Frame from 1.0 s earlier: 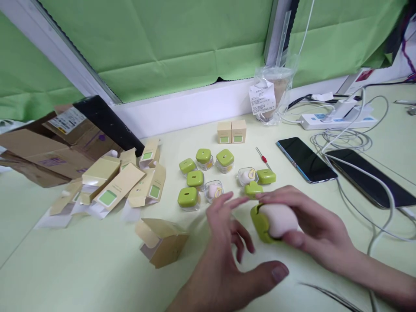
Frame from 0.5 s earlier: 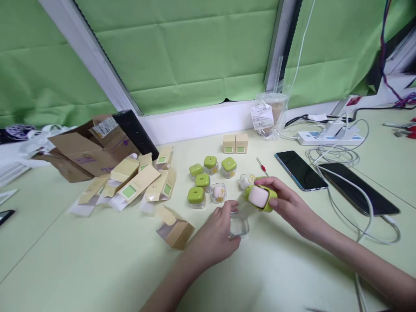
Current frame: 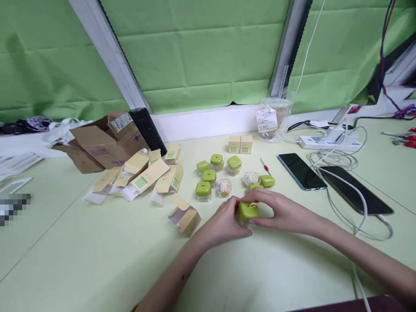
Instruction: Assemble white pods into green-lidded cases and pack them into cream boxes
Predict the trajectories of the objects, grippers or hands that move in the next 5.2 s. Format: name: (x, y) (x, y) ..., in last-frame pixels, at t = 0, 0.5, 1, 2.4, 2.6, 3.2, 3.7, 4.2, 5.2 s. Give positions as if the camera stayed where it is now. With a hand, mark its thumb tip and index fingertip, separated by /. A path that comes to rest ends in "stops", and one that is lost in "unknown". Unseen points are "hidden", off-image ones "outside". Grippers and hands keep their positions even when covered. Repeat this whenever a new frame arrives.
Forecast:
green lid with yellow loop: (248, 211) (256, 207) (248, 220) (249, 219) (248, 220) (256, 196) (257, 202) (264, 215) (225, 262)
clear plastic case base: (242, 221) (249, 221) hidden hidden hidden (255, 215) (257, 216) (254, 217) (214, 285)
cream box: (185, 218) (185, 218) (185, 218) (185, 218) (185, 218) (185, 218) (185, 218) (185, 218) (228, 222)
left hand: (251, 235)/(247, 208) (256, 244)/(250, 209) (261, 245)/(248, 216) (263, 247)/(248, 216) (262, 247)/(247, 218) (262, 221)/(259, 209) (262, 219)/(257, 204) (272, 237)/(260, 206) (234, 251)/(225, 232)
right hand: (253, 222)/(241, 205) (255, 214)/(255, 203) (250, 227)/(249, 221) (251, 229)/(248, 222) (252, 229)/(248, 219) (255, 196)/(256, 194) (256, 207)/(256, 200) (266, 235)/(257, 217) (236, 281)/(219, 260)

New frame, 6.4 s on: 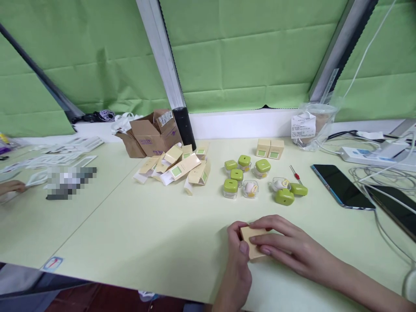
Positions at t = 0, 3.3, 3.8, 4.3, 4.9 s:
cream box: (255, 242) (261, 146) stops
green lid: (231, 185) (227, 186) (256, 233) (271, 215) (272, 212)
clear plastic case base: (230, 193) hidden (249, 246) (254, 242) (251, 214)
white pod: hidden hidden hidden (253, 237) (264, 226)
yellow loop strap: hidden hidden hidden (258, 241) (283, 216)
right hand: (266, 249)/(251, 245) (227, 195)/(224, 183) (261, 253)/(250, 226) (270, 235)/(260, 227) (285, 205)/(281, 211)

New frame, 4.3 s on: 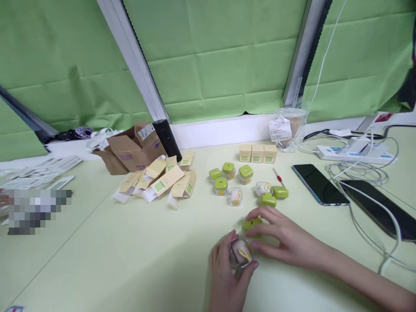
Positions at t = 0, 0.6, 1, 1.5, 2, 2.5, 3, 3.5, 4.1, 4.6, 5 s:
green lid: (254, 225) (252, 224) (250, 238) (248, 255) (262, 267) (264, 235) (264, 242) (268, 243) (272, 246) (276, 249) (282, 271)
clear plastic case base: (240, 256) (232, 228) (232, 228) (227, 226) stops
white pod: (240, 250) (249, 237) (255, 228) (262, 217) (259, 223) stops
yellow loop strap: (244, 254) (263, 227) (265, 220) (268, 212) (271, 204) (278, 221) (275, 230) (272, 242) (275, 250) (278, 258) (281, 264)
left hand: (246, 261)/(233, 235) (243, 235)/(248, 214) (274, 230)/(292, 216) (230, 232)/(224, 206) (271, 284)/(259, 246) (259, 242)/(252, 227) (262, 253)/(252, 233) (269, 255)/(264, 245) (276, 259)/(266, 250) (270, 250)/(269, 253) (279, 260)/(277, 265)
right hand: (253, 248)/(244, 240) (264, 214)/(261, 221) (266, 210)/(253, 225) (260, 224)/(259, 217) (275, 210)/(262, 192) (276, 225)/(279, 221) (275, 237)/(269, 230) (272, 242)/(274, 246) (278, 244)/(271, 252) (283, 248)/(269, 247) (291, 302)/(264, 254)

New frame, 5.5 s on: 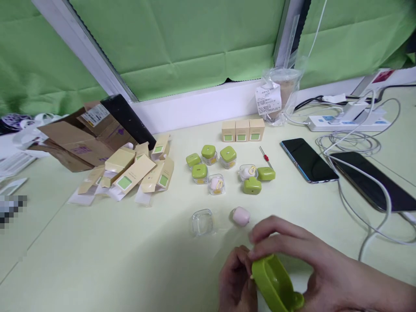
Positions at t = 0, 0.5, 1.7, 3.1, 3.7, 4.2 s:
green lid: (276, 283) (277, 204) (257, 246) (251, 267) (245, 258) (249, 267)
white pod: (240, 217) (240, 217) (240, 241) (241, 272) (242, 269) (248, 280)
yellow loop strap: (253, 276) (276, 208) (270, 242) hidden hidden hidden
left hand: (257, 271)/(256, 278) (247, 221)/(239, 209) (235, 242)/(236, 225) (258, 283)/(244, 244) (250, 264)/(239, 240) (272, 286)/(252, 260)
right hand: (279, 311)/(251, 261) (268, 220)/(263, 185) (266, 252)/(241, 230) (266, 270)/(239, 262) (265, 266)/(246, 266) (271, 279)/(252, 275)

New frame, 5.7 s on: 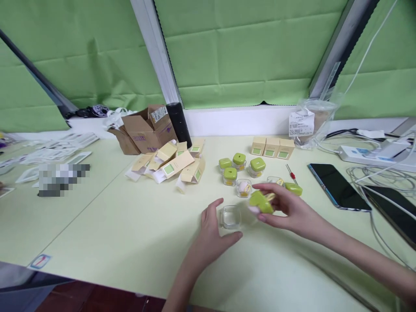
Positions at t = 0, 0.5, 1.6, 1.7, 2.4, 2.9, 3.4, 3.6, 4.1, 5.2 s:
green lid: (261, 202) (233, 220) (237, 140) (236, 152) (283, 223) (290, 228) (280, 219) (280, 219) (280, 219) hidden
clear plastic case base: (229, 218) (229, 226) (235, 150) (233, 161) (270, 233) (283, 242) (269, 231) hidden hidden hidden
yellow loop strap: (270, 198) (238, 210) (239, 136) (239, 146) (282, 212) (283, 217) (274, 216) hidden hidden hidden
cream box: (176, 165) (176, 165) (176, 165) (176, 165) (183, 173) (245, 205) (244, 207) (249, 207) (251, 212) (260, 218)
left hand: (237, 235)/(224, 203) (239, 235)/(230, 209) unknown
right hand: (259, 215)/(254, 192) (238, 231)/(227, 210) (238, 147)/(233, 138) (238, 157)/(231, 148) (288, 229)/(267, 207) (295, 241)/(271, 220) (279, 244)/(262, 208) (269, 250)/(261, 222) (267, 250)/(266, 235) (268, 245)/(276, 241)

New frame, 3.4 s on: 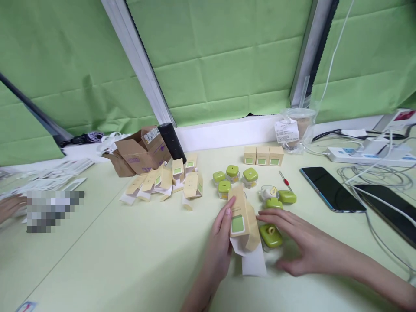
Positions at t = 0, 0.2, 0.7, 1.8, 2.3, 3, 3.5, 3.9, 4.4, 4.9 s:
green lid: (270, 235) (270, 235) (270, 235) hidden (275, 237) (260, 236) (262, 243) (259, 244) hidden hidden
clear plastic case base: (268, 246) hidden hidden hidden (273, 248) (249, 244) (254, 250) hidden hidden hidden
cream box: (242, 222) (246, 221) (248, 226) (257, 233) (244, 241) (252, 254) (262, 257) (263, 249) (258, 247) (257, 248)
left hand: (229, 210)/(231, 197) (248, 230)/(233, 199) (248, 232)/(244, 212) (259, 245)/(233, 205) (249, 257)/(239, 225) (261, 270)/(245, 242) (265, 271)/(247, 243) (264, 277)/(260, 237) (264, 270)/(246, 231) (265, 271)/(247, 230)
right hand: (281, 260)/(259, 222) (269, 268)/(256, 239) (267, 270)/(263, 252) (266, 264)/(274, 259) (291, 249)/(265, 228) (268, 259)/(252, 227) (269, 266)/(257, 238) (265, 247)/(253, 229) (261, 241)/(249, 230) (256, 239)/(243, 229)

